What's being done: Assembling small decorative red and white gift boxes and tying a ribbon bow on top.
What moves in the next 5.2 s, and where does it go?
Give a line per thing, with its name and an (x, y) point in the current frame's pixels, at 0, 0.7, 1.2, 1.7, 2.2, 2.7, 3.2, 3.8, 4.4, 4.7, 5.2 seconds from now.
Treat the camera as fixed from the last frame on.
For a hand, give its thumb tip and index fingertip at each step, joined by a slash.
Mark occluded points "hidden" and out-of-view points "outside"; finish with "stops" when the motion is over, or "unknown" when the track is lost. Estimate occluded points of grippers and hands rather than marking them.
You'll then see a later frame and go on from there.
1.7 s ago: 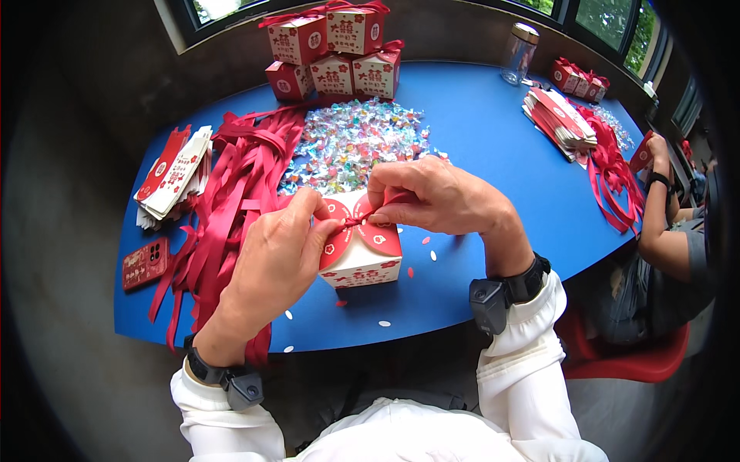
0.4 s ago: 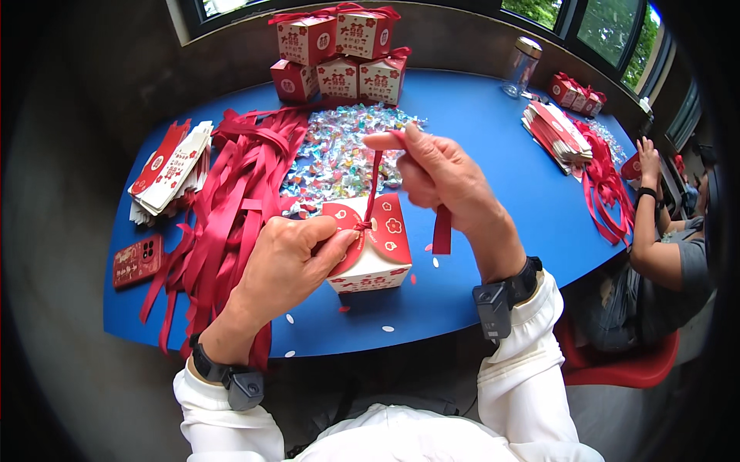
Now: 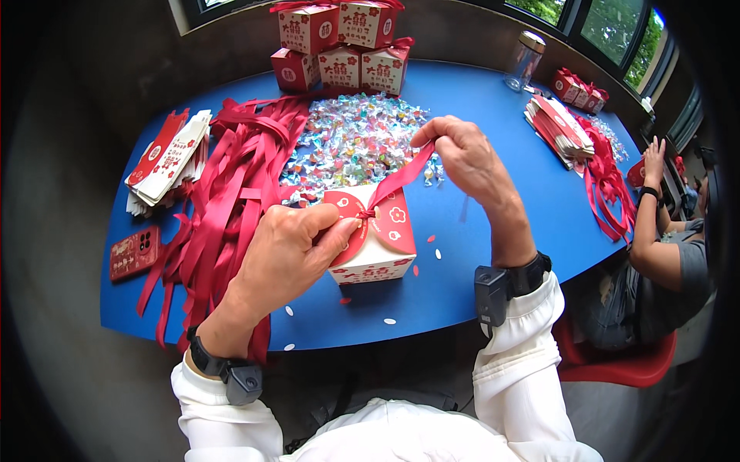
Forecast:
red satin ribbon: (369, 213) (367, 213) (367, 214) (376, 225) (378, 224) (385, 225) (381, 224) (381, 234) stops
left hand: (349, 223)/(324, 240) (347, 222)/(322, 241) (349, 225)/(322, 241) (356, 224)/(333, 241) (327, 233)/(356, 235) (324, 239)/(362, 215) (324, 236)/(367, 208) (340, 246)/(380, 223) (336, 236)/(365, 218) (344, 234)/(367, 218) (344, 232)/(367, 218)
right hand: (428, 136)/(413, 136) (430, 217)/(447, 217) (391, 137)/(368, 135) (412, 294)/(429, 240) (396, 235)/(401, 227) (390, 233)/(392, 224) (368, 247)/(385, 218) (368, 246)/(388, 223) (368, 237)/(384, 223) (369, 236)/(379, 226) (378, 234)/(386, 225)

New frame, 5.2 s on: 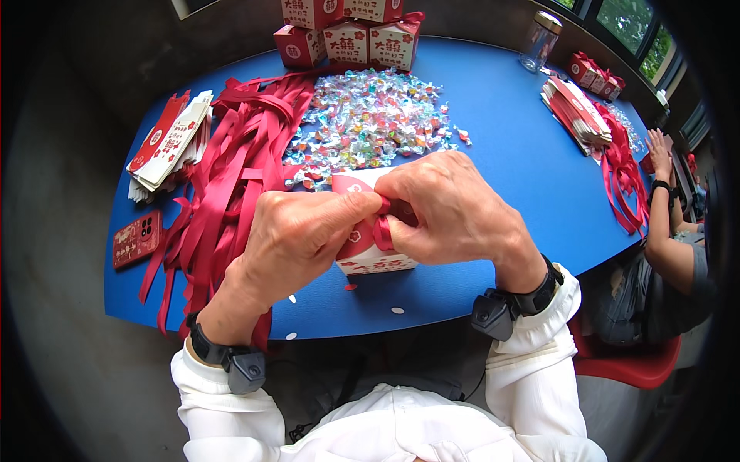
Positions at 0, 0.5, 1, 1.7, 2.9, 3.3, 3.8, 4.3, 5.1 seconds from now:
left hand: (349, 214)/(373, 199) (348, 217)/(372, 195) (361, 225)/(382, 195) (366, 219)/(372, 213) (352, 212)/(359, 207) (347, 212)/(328, 214) (326, 218)/(282, 219) (320, 220)/(280, 217) (323, 211)/(280, 216)
right hand: (387, 217)/(395, 207) (382, 217)/(391, 205) (354, 259)/(393, 207) (374, 227)/(384, 209) (398, 206)/(398, 200) (412, 212)/(411, 198) (414, 213)/(417, 202) (422, 206)/(429, 192) (428, 203)/(428, 185)

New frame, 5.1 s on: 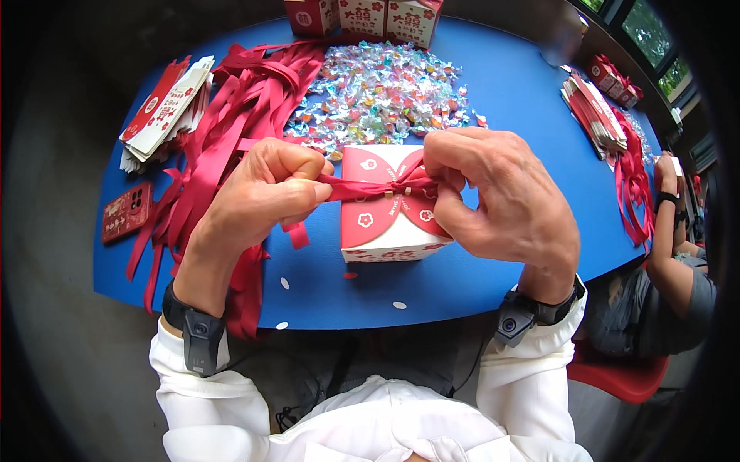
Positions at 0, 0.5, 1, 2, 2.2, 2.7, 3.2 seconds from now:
red and white gift box: (391, 206) (388, 206) (388, 206) outside (482, 21) (452, 27) (445, 21)
red satin ribbon: (392, 187) (391, 183) (391, 183) outside outside outside outside
left hand: (323, 193)/(272, 196) (260, 95)/(338, 146) (294, 109)/(338, 154) (321, 136)/(345, 152) (325, 140)/(344, 151) (333, 155)/(342, 163) (341, 168)/(336, 167)
right hand: (446, 193)/(449, 173) (435, 236)/(422, 94) (428, 267)/(388, 95) outside (478, 12)/(524, 5) (444, 22)/(472, 22) (437, 32)/(455, 27)

